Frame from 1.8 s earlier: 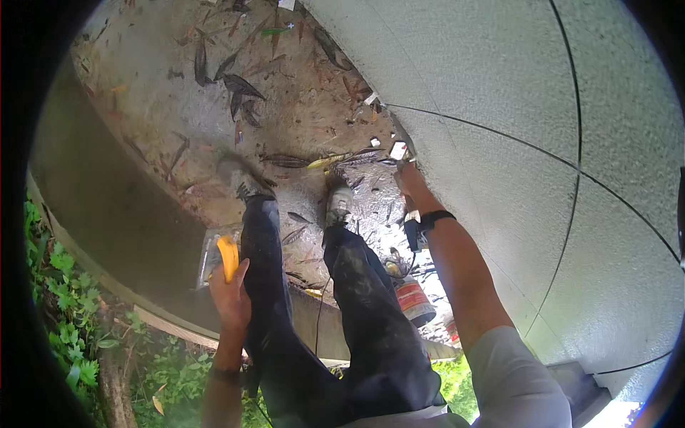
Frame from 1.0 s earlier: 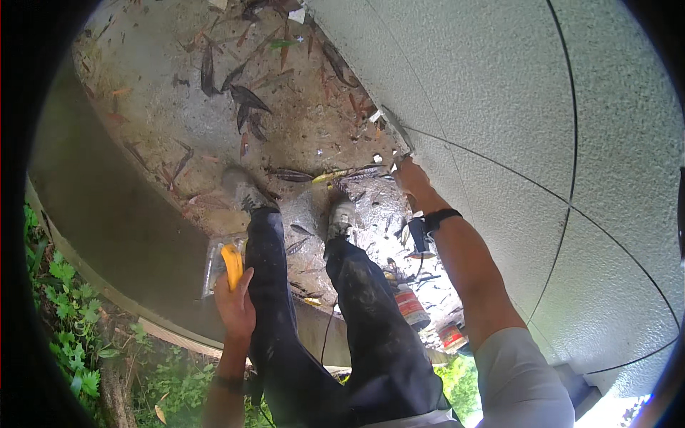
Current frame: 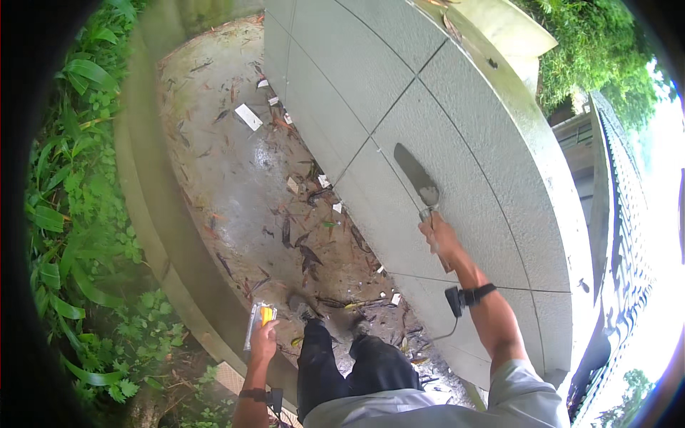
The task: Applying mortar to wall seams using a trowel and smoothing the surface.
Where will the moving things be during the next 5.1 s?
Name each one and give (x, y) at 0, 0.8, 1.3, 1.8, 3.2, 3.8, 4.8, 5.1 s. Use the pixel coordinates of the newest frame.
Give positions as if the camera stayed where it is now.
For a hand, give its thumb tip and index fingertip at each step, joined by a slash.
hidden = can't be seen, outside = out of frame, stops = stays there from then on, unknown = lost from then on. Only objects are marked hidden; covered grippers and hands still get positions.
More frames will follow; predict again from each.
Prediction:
yellow-handled plastering float: (261, 322) (200, 298) (181, 242) (183, 178) (187, 149) (188, 144) (194, 124) (190, 128)
wooden-handled steel trowel: (424, 188) (326, 211) (347, 119) (309, 98) (289, 111) (278, 116) (275, 125) (298, 121)
left hand: (273, 332)/(277, 322) (209, 305)/(209, 296) (189, 254)/(190, 243) (185, 186)/(190, 181) (189, 154)/(192, 152) (189, 149)/(193, 146) (196, 129)/(199, 126) (193, 132)/(196, 130)
right hand: (421, 225)/(430, 220) (344, 256)/(347, 250) (342, 152)/(352, 148) (300, 117)/(311, 119) (282, 126)/(292, 127) (277, 124)/(285, 132) (271, 134)/(280, 140) (290, 135)/(300, 135)

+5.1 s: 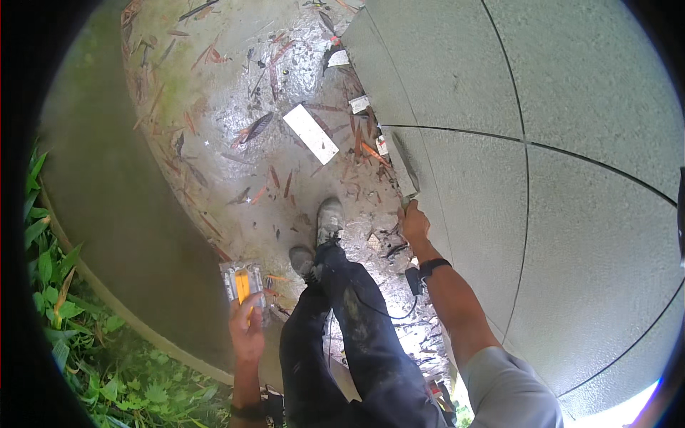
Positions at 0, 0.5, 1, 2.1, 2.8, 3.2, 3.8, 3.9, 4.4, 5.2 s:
yellow-handled plastering float: (243, 290) (241, 278) (223, 281) (192, 194) (171, 172) (191, 150) (175, 160) (182, 152) (176, 149) (187, 132)
wooden-handled steel trowel: (411, 174) (378, 162) (458, 124) (396, 76) (382, 116) (431, 89) (406, 80) (416, 78) (408, 83) (409, 81)
left hand: (258, 308)/(260, 296) (258, 298)/(259, 286) (252, 315)/(250, 287) (221, 234)/(229, 200) (192, 220)/(203, 180) (205, 210)/(225, 169) (194, 211)/(205, 175) (199, 203)/(213, 168) (192, 196)/(207, 163) (202, 180)/(217, 149)
right hand: (399, 208)/(412, 206) (382, 184)/(385, 191) (434, 178)/(448, 171) (394, 114)/(408, 120) (382, 167)/(394, 164) (428, 132)/(442, 133) (399, 119)/(414, 130) (412, 117)/(425, 128) (404, 123)/(418, 131) (408, 118)/(422, 126)

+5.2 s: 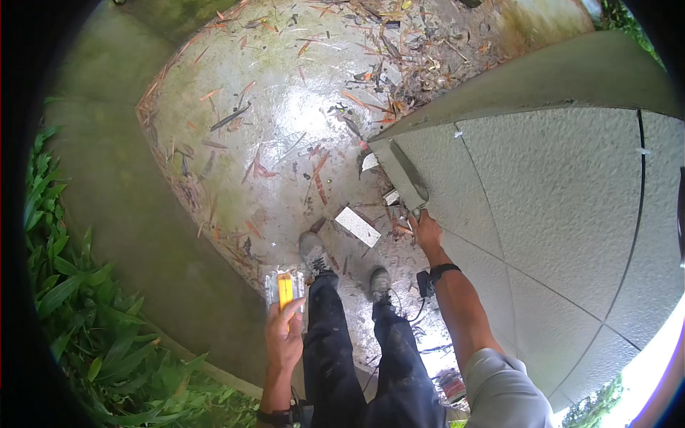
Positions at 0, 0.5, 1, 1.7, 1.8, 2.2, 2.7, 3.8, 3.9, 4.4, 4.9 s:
yellow-handled plastering float: (285, 294) (283, 295) (295, 289) (285, 293) (282, 293) (280, 299) (279, 301) (295, 369) (291, 375) (272, 359) (263, 327)
wooden-handled steel trowel: (408, 184) (409, 180) (414, 174) (491, 222) (512, 210) (465, 195) (417, 184) (609, 271) (586, 253) (501, 313) (511, 354)
left hand: (299, 315)/(302, 301) (301, 313)/(300, 302) (311, 310)/(312, 298) (300, 314)/(305, 300) (297, 315)/(302, 302) (298, 323)/(301, 308) (294, 321)/(295, 308) (314, 391)/(325, 374) (312, 396)/(322, 382) (280, 366)/(290, 353) (276, 327)/(280, 314)
right hand: (410, 217)/(423, 217) (413, 210)/(426, 206) (401, 209)/(405, 216) (468, 276)/(481, 271) (483, 268)/(496, 264) (452, 254)/(456, 258) (423, 218)/(437, 216) (568, 333)/(575, 320) (544, 322)/(549, 311) (473, 376)/(479, 352) (490, 389)/(498, 385)

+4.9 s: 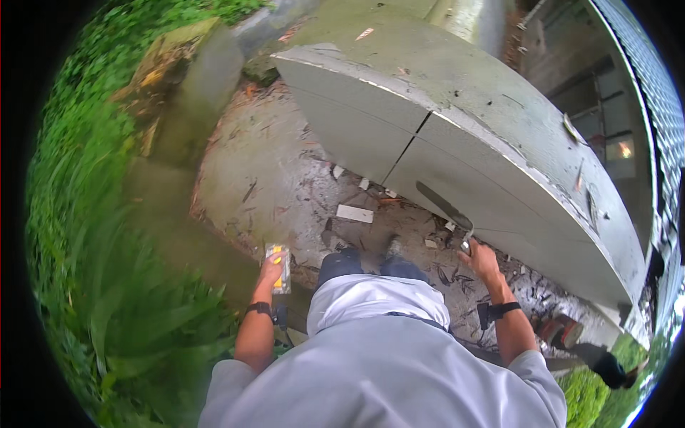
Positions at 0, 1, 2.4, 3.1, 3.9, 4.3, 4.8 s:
yellow-handled plastering float: (277, 265) (362, 225) (295, 269) (294, 261) (527, 361) (549, 367) (562, 362)
wooden-handled steel trowel: (453, 214) (477, 316) (342, 192) (351, 228) (548, 360) (560, 370) (571, 371)
left hand: (284, 262)/(285, 256) (372, 237)/(378, 231) (302, 275)/(302, 264) (301, 271)/(301, 262) (536, 364)/(529, 362) (550, 370)/(546, 370) (562, 369)/(558, 366)
right hand: (460, 255)/(472, 250) (471, 335)/(471, 337) (349, 207)/(353, 197) (371, 239)/(372, 234) (521, 362)/(526, 364) (542, 375)/(539, 372) (561, 370)/(558, 369)

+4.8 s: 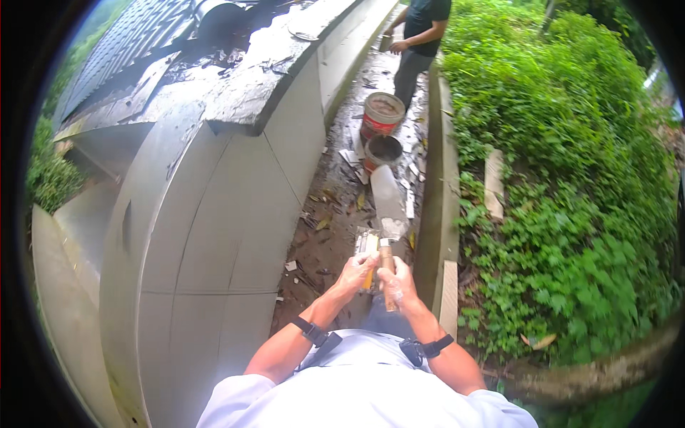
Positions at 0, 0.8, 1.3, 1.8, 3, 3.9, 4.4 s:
yellow-handled plastering float: (367, 257) (342, 142) (347, 181) (362, 176) (398, 99) (403, 108) (421, 90)
wooden-handled steel trowel: (391, 214) (422, 133) (389, 150) (379, 153) (395, 77) (375, 105) (375, 99)
left hand: (379, 256)/(381, 255) (343, 137)/(334, 134) (347, 179)/(338, 179) (359, 171)/(357, 178) (400, 98)/(405, 98) (396, 109)/(401, 112) (400, 110)/(396, 110)
right hand: (379, 270)/(381, 266) (433, 152)/(436, 154) (395, 154)/(395, 155) (397, 157)/(392, 158) (408, 111)/(406, 105) (413, 110)/(403, 114) (424, 88)/(421, 90)

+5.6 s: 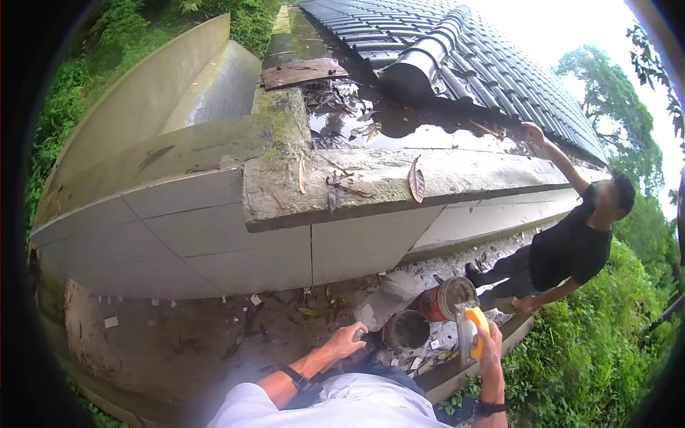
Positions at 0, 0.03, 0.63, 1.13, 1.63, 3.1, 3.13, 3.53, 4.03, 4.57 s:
yellow-handled plastering float: (471, 332) (469, 330) (392, 180) (477, 319) (487, 319) (451, 316) (450, 315) (451, 300) (468, 317) (476, 354)
wooden-handled steel trowel: (377, 310) (376, 310) (346, 307) (365, 308) (416, 301) (347, 332) (347, 331) (323, 333) (331, 326) (334, 322)
left hand: (365, 344)/(365, 331) (364, 344)/(364, 331) (337, 345)/(336, 333) (350, 342)/(348, 330) (412, 334)/(408, 323) (354, 365)/(347, 355) (353, 364)/(346, 355) (334, 366)/(326, 358) (335, 360)/(329, 351) (333, 353)/(329, 344)
right hand: (481, 329)/(480, 329) (480, 325)/(478, 326) (393, 153)/(390, 169) (483, 309)/(473, 316) (497, 310)/(488, 316) (453, 309)/(452, 317) (451, 308)/(450, 317) (451, 291)/(450, 300) (467, 307)/(467, 316) (477, 343)/(475, 350)

